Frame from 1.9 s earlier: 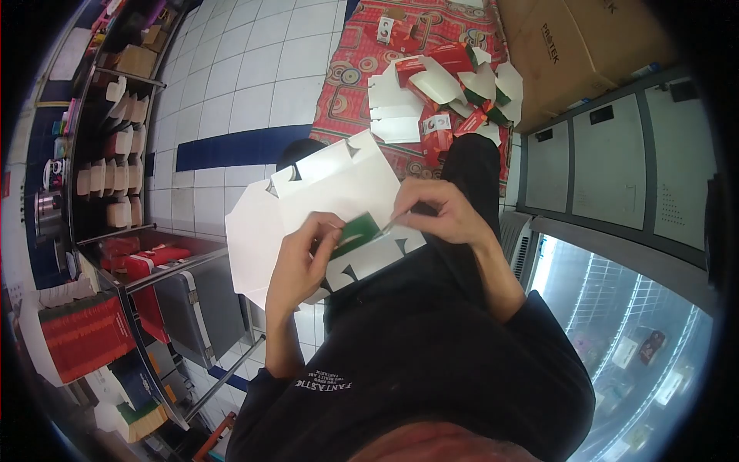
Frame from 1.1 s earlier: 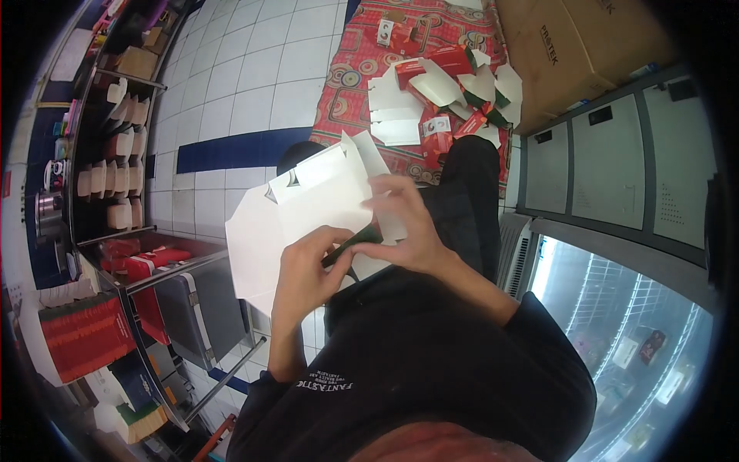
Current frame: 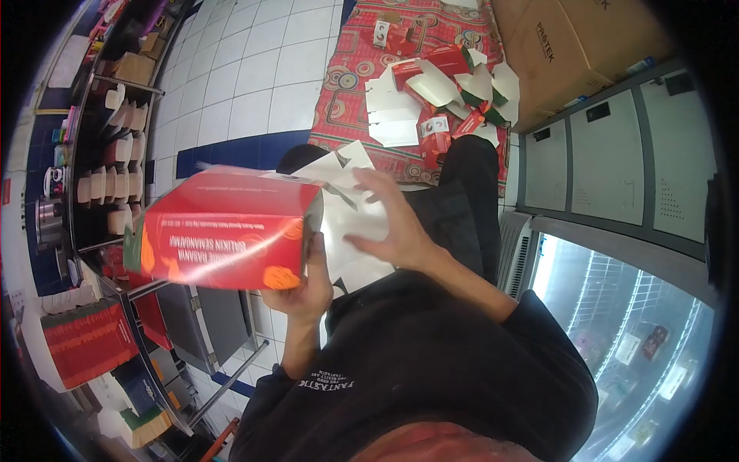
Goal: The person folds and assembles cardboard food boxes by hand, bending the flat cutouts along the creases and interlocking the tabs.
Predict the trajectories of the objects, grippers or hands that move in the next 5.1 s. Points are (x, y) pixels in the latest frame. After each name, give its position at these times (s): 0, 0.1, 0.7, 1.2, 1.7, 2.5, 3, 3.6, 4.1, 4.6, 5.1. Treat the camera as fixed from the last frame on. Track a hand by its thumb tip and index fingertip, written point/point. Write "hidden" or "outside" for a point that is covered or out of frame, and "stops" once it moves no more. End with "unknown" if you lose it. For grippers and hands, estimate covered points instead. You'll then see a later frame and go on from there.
red and green cardboard food box: (225, 229) (227, 235) (261, 252) (243, 256) (254, 232) (312, 190) (303, 232) (294, 222) (273, 253) (321, 206) (319, 204)
left hand: (315, 241)/(276, 230) (317, 242)/(281, 237) (338, 248)/(319, 237) (324, 227)/(292, 213) (347, 226)/(327, 207) (372, 242)/(342, 219) (326, 229)/(302, 209) (318, 223)/(302, 204) (331, 233)/(313, 211) (323, 268)/(338, 236) (309, 236)/(300, 225)
right hand: (356, 231)/(359, 172) (344, 238)/(339, 189) (347, 215)/(348, 198) (347, 234)/(332, 207) (355, 234)/(346, 207) (361, 229)/(372, 165) (357, 214)/(359, 193) (363, 220)/(346, 203) (351, 235)/(335, 211) (363, 216)/(350, 191) (363, 216)/(351, 193)

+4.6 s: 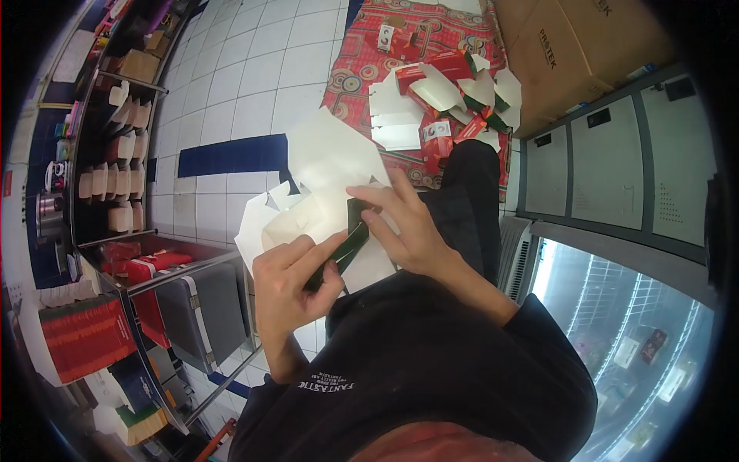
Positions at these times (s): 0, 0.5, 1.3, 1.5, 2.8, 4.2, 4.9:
red and green cardboard food box: (329, 202) (328, 201) (336, 188) (319, 202) (500, 59) (502, 69) (502, 69)
red and green cardboard food box: (364, 266) (364, 266) (364, 266) (364, 266) (329, 220) (320, 220) (316, 209)
left hand: (327, 266)/(343, 234) (315, 233)/(306, 223) (327, 232)/(319, 225) (332, 234)/(324, 225) (391, 275)/(388, 234) (331, 227)/(325, 232) (308, 221)/(311, 225)
right hand: (368, 215)/(356, 191) (368, 216)/(357, 193) (360, 220)/(355, 197) (357, 234)/(352, 214) (480, 109)/(527, 92) (392, 240)/(376, 202) (375, 229)/(372, 176)

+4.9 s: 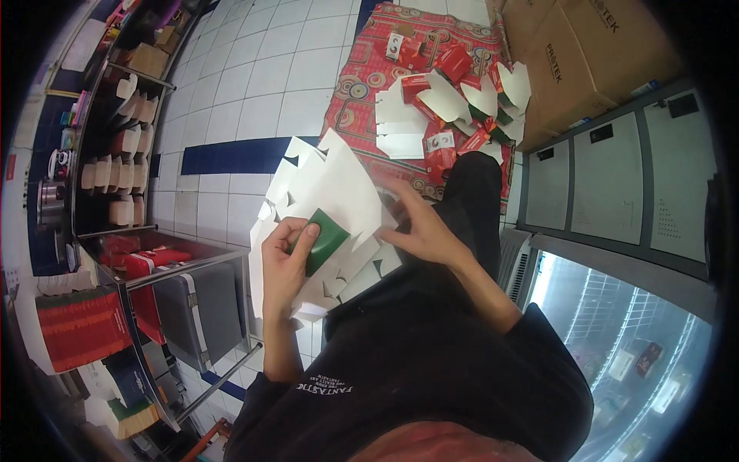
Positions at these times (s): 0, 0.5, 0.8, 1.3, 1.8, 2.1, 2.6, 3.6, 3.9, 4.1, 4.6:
red and green cardboard food box: (323, 214) (313, 206) (302, 201) (285, 213) (338, 220) (324, 221) (330, 215) (258, 189) (281, 211) (281, 197) (289, 254)
flat white and green box cutout: hidden (364, 246) (359, 223) (349, 219) (365, 180) stops
left hand: (313, 225)/(316, 230) (336, 220)/(341, 224) (291, 213)/(296, 220) (258, 226)/(259, 223) (358, 229)/(362, 221) (378, 239)/(388, 229) (376, 239)/(385, 239) (338, 254)/(316, 252) (382, 262)/(376, 242) (385, 246)/(365, 224) (375, 244)/(373, 224)
right hand: (378, 236)/(378, 184) (368, 239)/(368, 219) (405, 242)/(400, 187) (402, 256)/(398, 191) (415, 223)/(409, 193) (399, 246)/(389, 234) (400, 246)/(393, 236) (355, 238)/(351, 209) (377, 214)/(380, 196) (372, 218)/(383, 187) (373, 227)/(374, 197)

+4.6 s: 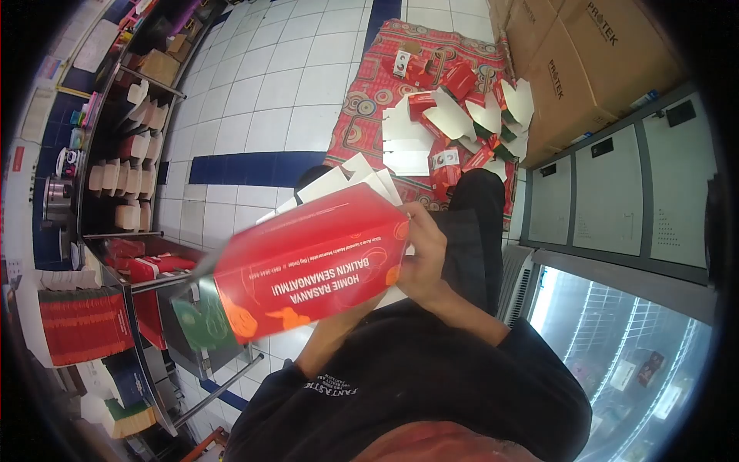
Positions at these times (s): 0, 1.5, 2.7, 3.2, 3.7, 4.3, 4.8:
red and green cardboard food box: (300, 263) (315, 256) (307, 265) (305, 227) (288, 221) (283, 233) (325, 197)
left hand: (382, 256)/(381, 236) (381, 301)/(345, 244) (364, 236)/(348, 213) (363, 234)/(325, 203) (358, 236)/(335, 206) (362, 243)/(348, 216) (350, 249)/(348, 208)
right hand: (381, 240)/(383, 210) (382, 247)/(382, 218) (387, 234)/(379, 213) (382, 238)/(369, 213) (372, 250)/(366, 216) (370, 246)/(366, 220) (381, 246)/(373, 205)

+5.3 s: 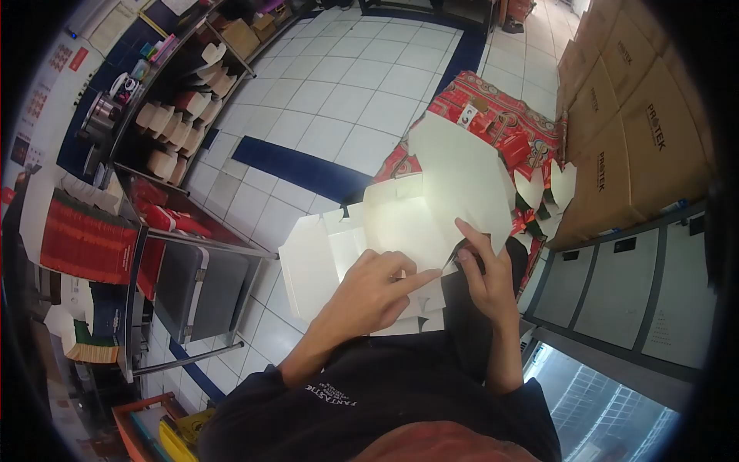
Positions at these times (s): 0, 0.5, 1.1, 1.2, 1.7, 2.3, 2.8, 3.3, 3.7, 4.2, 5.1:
red and green cardboard food box: (433, 208) (441, 214) (437, 218) (441, 213) (411, 222) (408, 213) (401, 222) (402, 220) (397, 226) (423, 219) (411, 238)
left hand: (401, 298)/(437, 273) (412, 267)/(419, 253) (424, 283)/(436, 266) (423, 278)/(434, 263) (414, 279)/(426, 262) (411, 281)/(422, 269) (398, 274)/(407, 261) (401, 273)/(410, 259) (404, 272)/(407, 258) (405, 280)/(417, 268) (400, 266)/(412, 254)
right hand: (465, 254)/(458, 228) (481, 263)/(478, 245) (463, 256)/(478, 237) (465, 253)/(481, 236) (439, 273)/(444, 246) (442, 262)/(442, 245) (428, 261)/(429, 245) (426, 264)/(429, 248) (423, 266)/(424, 253) (442, 259)/(450, 249) (425, 275)/(428, 252)

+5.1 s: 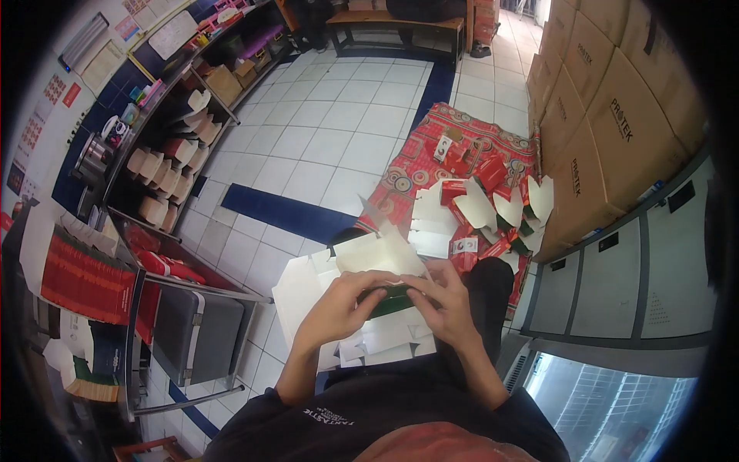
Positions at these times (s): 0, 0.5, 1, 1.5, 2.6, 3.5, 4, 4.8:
red and green cardboard food box: (387, 266) (415, 253) (520, 196) (471, 217) stops
flat white and green box cutout: (314, 295) (314, 295) (368, 302) (376, 292) (377, 289) (372, 290) (372, 289) (370, 280)
left hand: (382, 293)/(392, 282) (395, 286)/(402, 255) (394, 361)/(401, 332) (388, 308)/(388, 308) (377, 315)/(378, 291) (373, 305)/(378, 300) (377, 314)/(383, 306) (394, 306)/(397, 305)
right hand: (407, 299)/(406, 277) (418, 291)/(423, 257) (503, 248)/(528, 224) (435, 312)/(429, 290) (438, 296)/(428, 279) (426, 305)/(422, 290) (421, 306)/(419, 298) (408, 306)/(414, 289)

